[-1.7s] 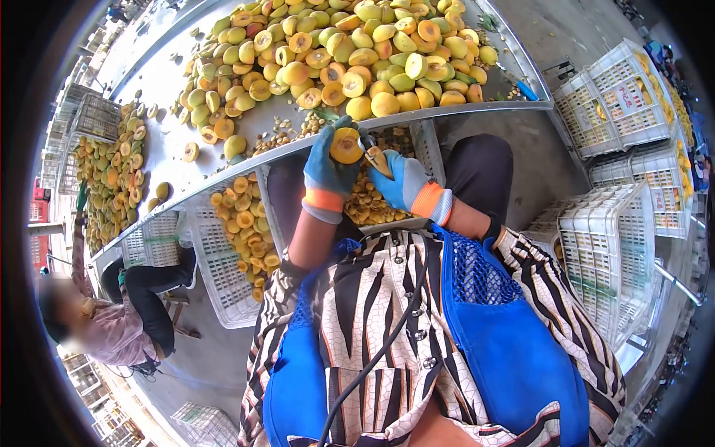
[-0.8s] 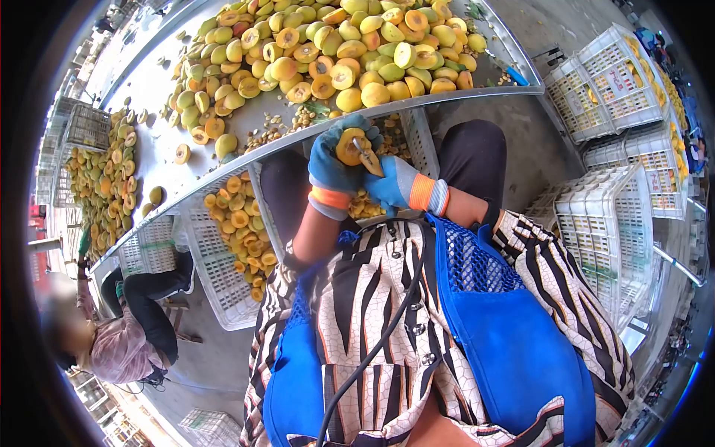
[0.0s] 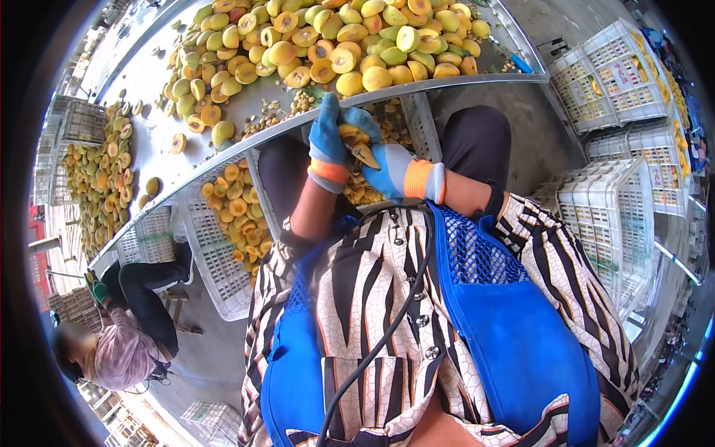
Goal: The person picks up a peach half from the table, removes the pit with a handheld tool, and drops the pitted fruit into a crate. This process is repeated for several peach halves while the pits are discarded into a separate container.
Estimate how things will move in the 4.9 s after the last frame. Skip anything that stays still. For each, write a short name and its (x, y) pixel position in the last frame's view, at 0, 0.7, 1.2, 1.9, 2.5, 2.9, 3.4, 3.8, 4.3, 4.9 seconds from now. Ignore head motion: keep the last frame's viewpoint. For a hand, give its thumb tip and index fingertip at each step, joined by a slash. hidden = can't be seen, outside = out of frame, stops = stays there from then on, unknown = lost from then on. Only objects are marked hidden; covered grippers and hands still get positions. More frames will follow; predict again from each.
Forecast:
wooden-handled pitting tool: (363, 153) (376, 159) (390, 144) (392, 129) (380, 124) (357, 132) (365, 136) (372, 142) (369, 152) (363, 151)
yellow peach half: (352, 134) (363, 139) (337, 140) hidden hidden hidden hidden hidden hidden hidden
yellow peach half: (297, 77) (297, 77) (297, 77) (300, 67) (301, 97) (330, 120) (339, 127) (351, 131) stops
left hand: (328, 96)/(359, 118) (346, 99)/(369, 127) (303, 108)/(344, 122) (308, 72)/(291, 67) (280, 91)/(299, 78) (313, 104)/(336, 94) (325, 107)/(350, 98) (329, 102)/(363, 111) (329, 104)/(361, 116) (339, 100)/(354, 118)
right hand: (359, 176)/(365, 183) (372, 187)/(380, 184) (390, 181)/(399, 181) (386, 138)/(389, 133) (375, 138)/(384, 135) (358, 146)/(369, 136) (365, 150)/(377, 139) (376, 156)/(375, 135) (363, 168)/(364, 160) (365, 176)/(373, 180)

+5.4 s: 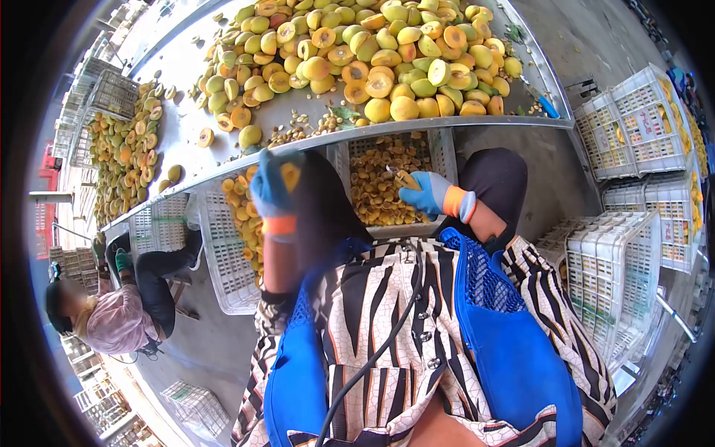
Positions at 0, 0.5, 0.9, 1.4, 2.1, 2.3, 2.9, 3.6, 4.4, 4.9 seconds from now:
wooden-handled pitting tool: (404, 178) (406, 172) (406, 153) (381, 175) (398, 185) (395, 193) (393, 181) (382, 169) (386, 172) (388, 180)
yellow peach half: (316, 69) (318, 64) (319, 98) (358, 163) (381, 178) (384, 176) (382, 164) (373, 153) (374, 157) (377, 161)
left hand: (272, 153)/(289, 154) (330, 68)/(312, 52) (308, 90)/(321, 79) (360, 161)/(354, 137) (365, 145)/(394, 165) (370, 144)/(395, 166) (366, 138)/(393, 148) (364, 128)/(381, 125) (372, 135)/(383, 137) (379, 140)/(392, 146)
right hand: (400, 193)/(408, 198) (400, 181)/(406, 188) (396, 167)/(403, 167) (380, 190)/(390, 176) (401, 201)/(406, 187) (387, 206)/(393, 198) (383, 203)/(386, 208) (372, 192)/(368, 187) (381, 182)/(379, 175) (381, 196)/(380, 197)

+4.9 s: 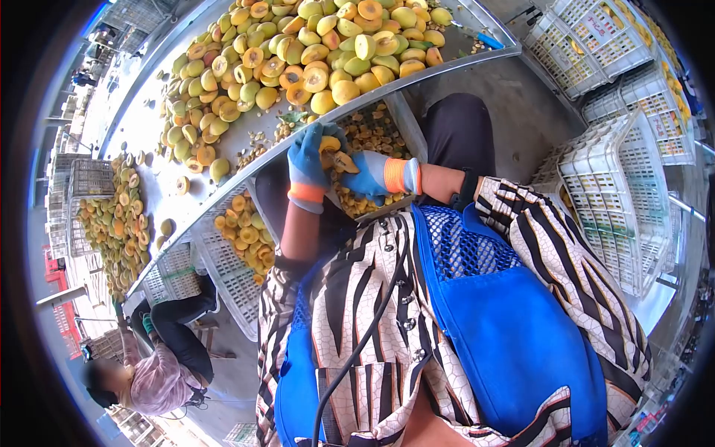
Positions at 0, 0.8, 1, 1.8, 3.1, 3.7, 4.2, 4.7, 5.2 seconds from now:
wooden-handled pitting tool: (344, 162) (338, 156) (341, 151) (357, 158) (355, 143) (355, 153) (356, 163) (362, 162) (363, 164)
yellow peach half: (328, 149) (320, 148) (317, 147) (337, 155) (318, 147) (338, 152) (346, 156) (350, 155) (352, 156)
left hand: (319, 127)/(335, 129) (303, 130)/(315, 126) (296, 130)/(311, 128) (335, 144)/(339, 136) (301, 137)/(312, 127) (322, 137)/(334, 129) (335, 139)/(344, 136) stops
right hand: (341, 179)/(343, 181) (340, 176)/(345, 172) (346, 164)/(351, 153) (364, 168)/(365, 157) (347, 157)/(357, 149) (360, 170)/(368, 156) (358, 183)/(362, 175) (366, 176)/(369, 165) (362, 176)/(364, 165)

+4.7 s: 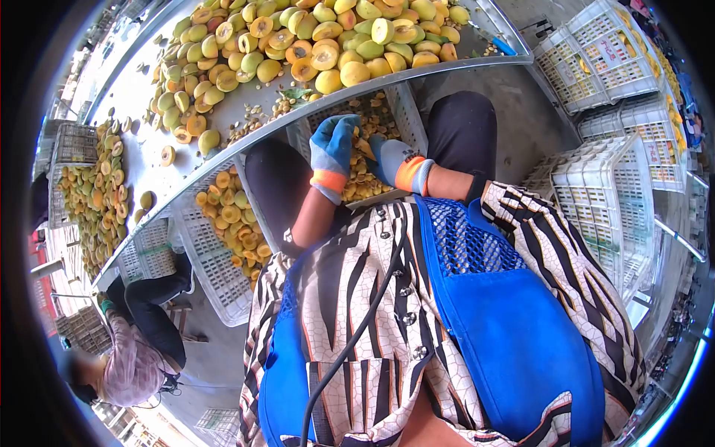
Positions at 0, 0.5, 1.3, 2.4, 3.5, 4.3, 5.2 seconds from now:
wooden-handled pitting tool: (364, 148) (365, 149) (356, 147) (343, 154) (346, 124) (369, 130) (336, 131)
yellow peach half: (355, 137) (358, 139) (347, 134) (332, 134) (303, 126) hidden hidden
orange-fleshed peach half: (304, 69) (304, 69) (304, 69) (304, 69) (304, 69) (303, 68) (307, 122)
left hand: (346, 122)/(356, 119) (347, 122)/(356, 119) (336, 117)/(353, 115) (319, 120)/(333, 118) (286, 110)/(304, 103) (300, 70)/(285, 68) (280, 109)/(301, 96)
right hand: (367, 162)/(371, 152) (363, 162)/(365, 151) (352, 171)/(358, 178) (341, 177)/(355, 178) (341, 141)/(346, 134) (364, 142)/(371, 148) (337, 143)/(346, 132)

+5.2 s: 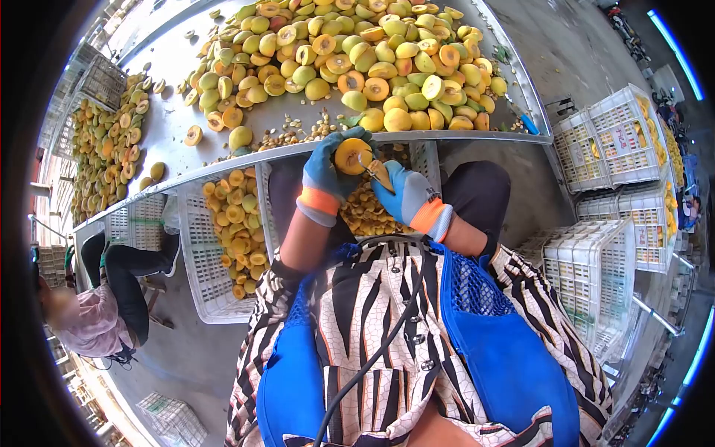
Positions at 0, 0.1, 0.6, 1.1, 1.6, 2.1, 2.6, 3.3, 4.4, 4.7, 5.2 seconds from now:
wooden-handled pitting tool: (378, 172) (378, 175) (384, 187) (393, 203) (388, 208) (392, 206) (395, 205) (390, 190) (385, 177) (377, 183) (388, 181)
orange-fleshed peach half: (353, 155) (357, 162) (367, 179) (387, 187) (383, 190) (386, 189) (392, 188) hidden hidden hidden hidden
green-skinned peach half: (354, 101) (354, 101) (354, 101) (354, 101) (354, 101) (354, 101) (354, 101) (354, 101) (332, 152) (358, 172) (367, 177)
left hand: (335, 136)/(357, 131) (350, 151)/(364, 140) (350, 147)/(382, 156) (365, 148)/(401, 172) (364, 151)/(393, 178) (362, 151)/(396, 179) (374, 148)/(404, 180) (244, 146)/(251, 144) (314, 131)/(336, 132) (364, 176)/(359, 148) (373, 175)/(375, 153)
right hand: (376, 183)/(385, 176) (376, 187)/(387, 179) (389, 200)/(394, 187) (388, 215)/(391, 199) (379, 229)/(373, 225) (383, 225)/(387, 227) (389, 230)/(388, 227) (388, 200)/(394, 193) (379, 189)/(389, 183) (373, 195)/(383, 186) (379, 195)/(389, 187)

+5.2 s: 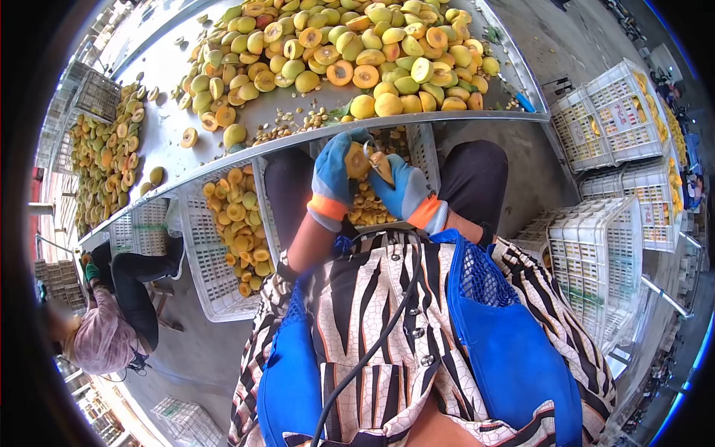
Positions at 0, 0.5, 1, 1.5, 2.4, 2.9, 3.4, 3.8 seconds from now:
wooden-handled pitting tool: (380, 164) (386, 156) (389, 156) (412, 146) (414, 148) (392, 142) (371, 160) (376, 171)
green-skinned peach half: (356, 160) (371, 161) (363, 154) (359, 167) hidden hidden hidden hidden
yellow-green peach half: (235, 135) (235, 135) (235, 135) (235, 135) (231, 131) (288, 115) (352, 151) (363, 159)
left hand: (363, 158)/(364, 137) (370, 146)/(380, 136) (373, 161)/(363, 130) (355, 160)/(357, 148) (242, 126)/(229, 127) (300, 119)/(292, 101) (356, 150)/(337, 124) (351, 134)/(367, 133)
right hand: (372, 179)/(382, 171) (377, 166)/(383, 152) (377, 168)/(383, 160) (395, 153)/(396, 150) (400, 157)/(401, 156) (385, 149)/(386, 151) (371, 176)/(380, 163) (374, 187)/(381, 170)

